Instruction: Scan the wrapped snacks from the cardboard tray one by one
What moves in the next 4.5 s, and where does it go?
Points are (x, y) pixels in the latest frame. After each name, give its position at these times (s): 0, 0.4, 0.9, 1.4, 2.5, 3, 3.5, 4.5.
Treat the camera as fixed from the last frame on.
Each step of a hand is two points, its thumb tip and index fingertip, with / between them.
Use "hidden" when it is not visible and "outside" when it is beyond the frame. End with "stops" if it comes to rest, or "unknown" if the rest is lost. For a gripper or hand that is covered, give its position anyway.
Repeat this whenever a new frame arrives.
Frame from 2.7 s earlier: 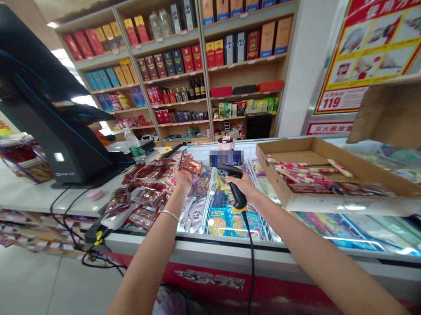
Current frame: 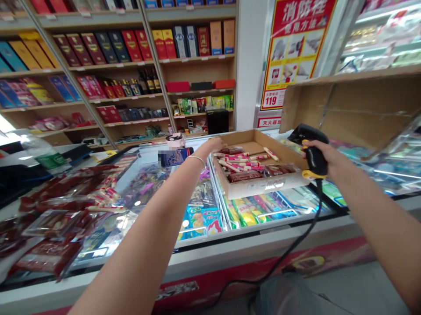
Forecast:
black and yellow barcode scanner: (313, 151) (266, 127) (196, 175) (200, 176) (191, 189) (190, 190) (190, 194) (190, 194)
pink-tipped sausage stick: hidden hidden hidden hidden (143, 168) (147, 178) (148, 179) (144, 175)
left hand: (226, 145)/(223, 147) (137, 157)/(138, 151) unknown
right hand: (306, 144)/(304, 149) (257, 121)/(257, 122) (186, 168)/(190, 168) (192, 170)/(195, 171) (181, 184)/(185, 184) (180, 184)/(184, 185) (178, 189)/(179, 187) (177, 189)/(180, 187)

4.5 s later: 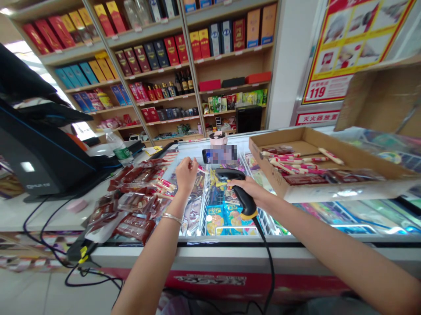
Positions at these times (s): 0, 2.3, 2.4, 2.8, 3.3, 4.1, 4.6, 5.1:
black and yellow barcode scanner: (241, 191) (298, 138) (266, 149) (245, 183) (250, 173) (250, 174) (246, 183) (245, 185)
pink-tipped sausage stick: hidden hidden hidden hidden hidden (189, 158) (200, 164) (198, 164)
left hand: (194, 160)/(190, 169) (176, 176)/(171, 173) (173, 178)/(170, 174) (170, 178)/(166, 175) (172, 180)/(168, 175) (191, 162)/(189, 159) (202, 167)/(200, 163) (199, 165)/(199, 162)
right hand: (228, 184)/(230, 183) (289, 130)/(285, 135) (258, 141)/(255, 145) (233, 175)/(235, 175) (243, 166)/(246, 167) (241, 167)/(244, 168) (236, 175)/(238, 174) (232, 177)/(235, 174)

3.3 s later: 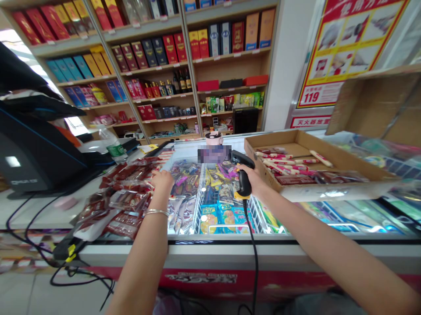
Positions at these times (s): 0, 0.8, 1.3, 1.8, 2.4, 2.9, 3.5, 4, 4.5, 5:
black and yellow barcode scanner: (243, 173) (243, 174) (239, 182) (238, 184) (238, 183) (238, 184) (363, 140) (408, 153) (256, 145) (240, 171)
pink-tipped sausage stick: hidden (184, 157) (195, 164) (193, 163) (192, 160) (191, 159) (223, 145) hidden hidden hidden
left hand: (167, 179)/(162, 173) (186, 161)/(184, 158) (196, 166)/(195, 162) (194, 164)/(194, 161) (189, 160)/(190, 152) (188, 159)/(190, 154) (222, 148)/(223, 145) (243, 143)/(242, 136) (175, 174)/(172, 174) (165, 178)/(162, 176)
right hand: (237, 166)/(240, 167) (235, 167)/(238, 168) (229, 174)/(232, 173) (226, 177)/(229, 174) (229, 175)/(231, 174) (227, 176)/(230, 174) (349, 133)/(348, 135) (389, 147)/(383, 151) (250, 136)/(248, 137) (233, 164)/(235, 166)

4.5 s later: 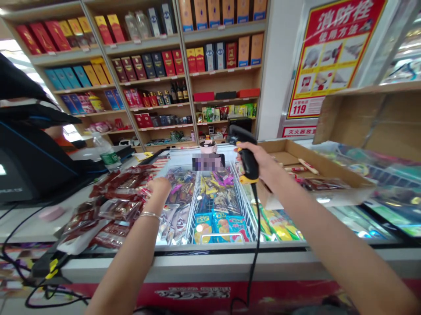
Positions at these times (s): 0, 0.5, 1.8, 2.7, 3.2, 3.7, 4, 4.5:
black and yellow barcode scanner: (246, 153) (233, 178) (232, 180) (229, 184) (228, 189) stops
left hand: (169, 181)/(166, 181) (159, 186)/(156, 183) (174, 168)/(173, 163) (175, 169)/(175, 160) (173, 166)/(175, 157) stops
right hand: (241, 145)/(239, 146) (226, 171)/(228, 174) (224, 171)/(228, 174) (220, 175)/(224, 177) (217, 181)/(221, 180) (216, 183)/(217, 181) stops

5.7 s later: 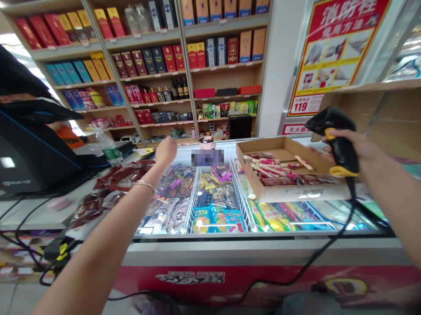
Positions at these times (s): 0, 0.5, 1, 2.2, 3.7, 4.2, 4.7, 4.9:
black and yellow barcode scanner: (338, 140) (229, 162) (228, 173) (217, 188) hidden (335, 154) (218, 175) (220, 183)
pink-tipped sausage stick: hidden hidden hidden (177, 165) (250, 160) hidden hidden hidden
left hand: (176, 146)/(177, 147) (167, 166)/(162, 171) (170, 160)/(167, 165) (174, 160)/(175, 156) (254, 160)/(249, 160) (180, 159)/(178, 160) unknown
right hand: (326, 134)/(323, 138) (223, 154)/(223, 155) (221, 166)/(222, 168) (208, 183)/(210, 181) unknown

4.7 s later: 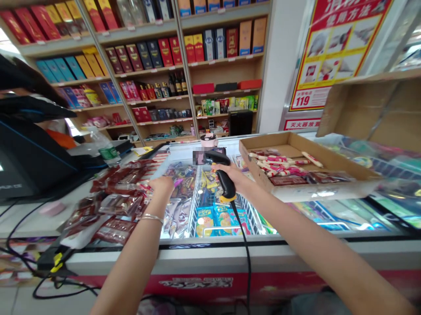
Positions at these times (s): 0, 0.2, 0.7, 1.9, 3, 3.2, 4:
black and yellow barcode scanner: (223, 175) (225, 183) (228, 182) (291, 145) (242, 155) (235, 174) (232, 186)
pink-tipped sausage stick: hidden (166, 175) (173, 172) (187, 152) hidden hidden hidden
right hand: (213, 167)/(214, 167) (215, 175)/(217, 174) (218, 175)/(221, 176) (276, 138)/(275, 140) (235, 147)/(234, 148) (223, 165)/(225, 164) (221, 178)/(223, 176)

